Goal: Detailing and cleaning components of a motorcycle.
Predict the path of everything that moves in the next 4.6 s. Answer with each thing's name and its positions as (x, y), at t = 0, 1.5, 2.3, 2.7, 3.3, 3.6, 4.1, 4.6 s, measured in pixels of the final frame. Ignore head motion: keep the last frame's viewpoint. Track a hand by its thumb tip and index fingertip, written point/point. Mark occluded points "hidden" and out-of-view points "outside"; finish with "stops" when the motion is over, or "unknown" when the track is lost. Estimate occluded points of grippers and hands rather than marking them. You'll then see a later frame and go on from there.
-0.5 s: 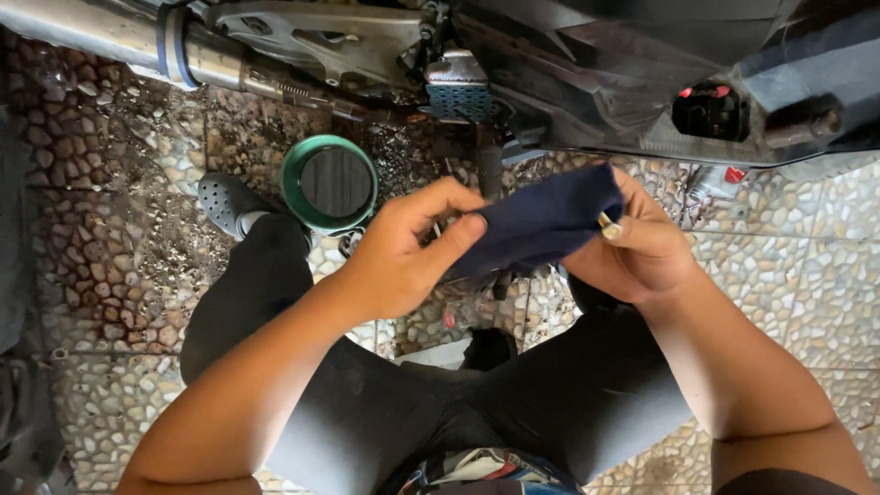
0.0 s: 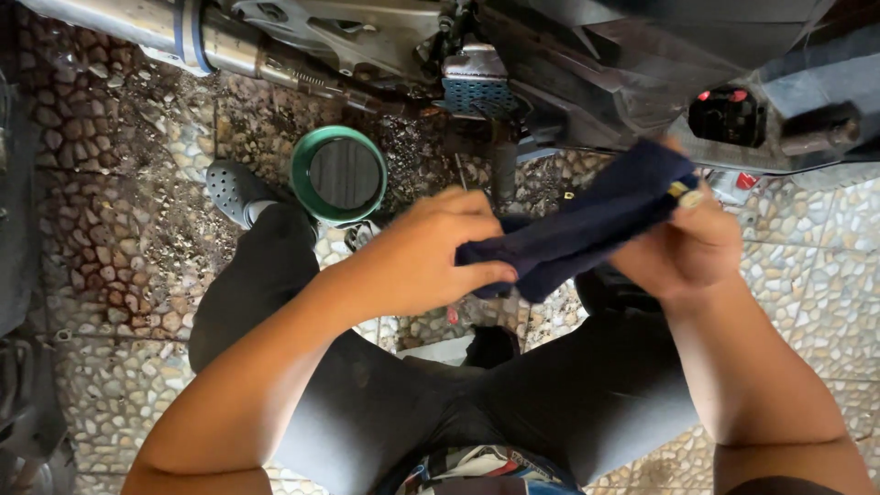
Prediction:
navy blue cloth: (584, 224) (513, 182) (511, 235) (516, 225) (524, 208) (521, 206) (525, 208) (518, 196)
small brass-colored bolt: (683, 194) (550, 194) (533, 230) (540, 224) (538, 222) (537, 223) (536, 225) hidden
left hand: (509, 288)/(505, 259) (467, 183)/(475, 160) (503, 230)/(503, 206) (504, 220)/(500, 192) (510, 235)/(504, 207) (513, 235)/(513, 210) (506, 230)/(510, 210) (499, 238)/(511, 219)
right hand: (680, 209)/(651, 166) (572, 196)/(586, 182) (548, 229)/(547, 209) (559, 216)/(544, 193) (549, 222)/(560, 200) (544, 220)/(552, 206) (560, 225)/(570, 214) (543, 220)/(549, 204)

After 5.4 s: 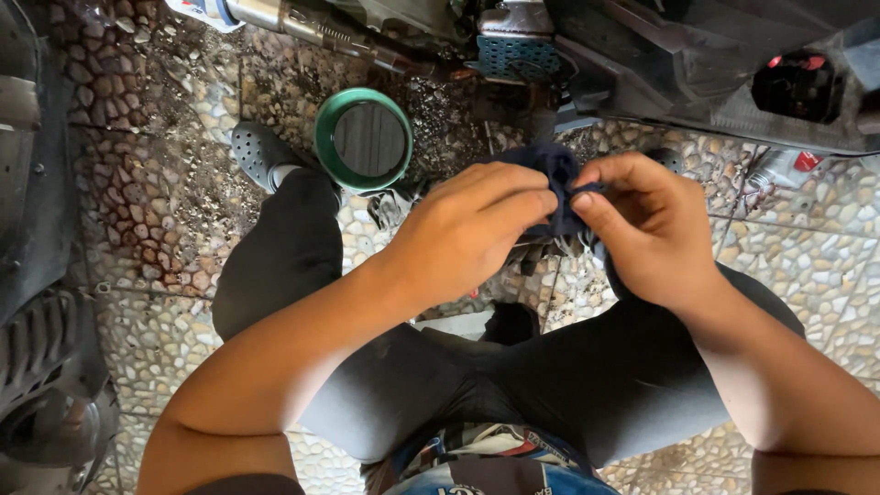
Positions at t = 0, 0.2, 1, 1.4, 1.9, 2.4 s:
left hand: (529, 222)/(550, 203) (543, 214)/(538, 194) (523, 203)/(526, 181) (529, 209)/(529, 188) (531, 207)/(531, 185) (533, 218)/(538, 195)
right hand: (580, 202)/(582, 188) (584, 213)/(584, 194) (596, 199)/(608, 193) (603, 193)/(613, 183) (603, 189)/(599, 169) (569, 207)/(584, 186)

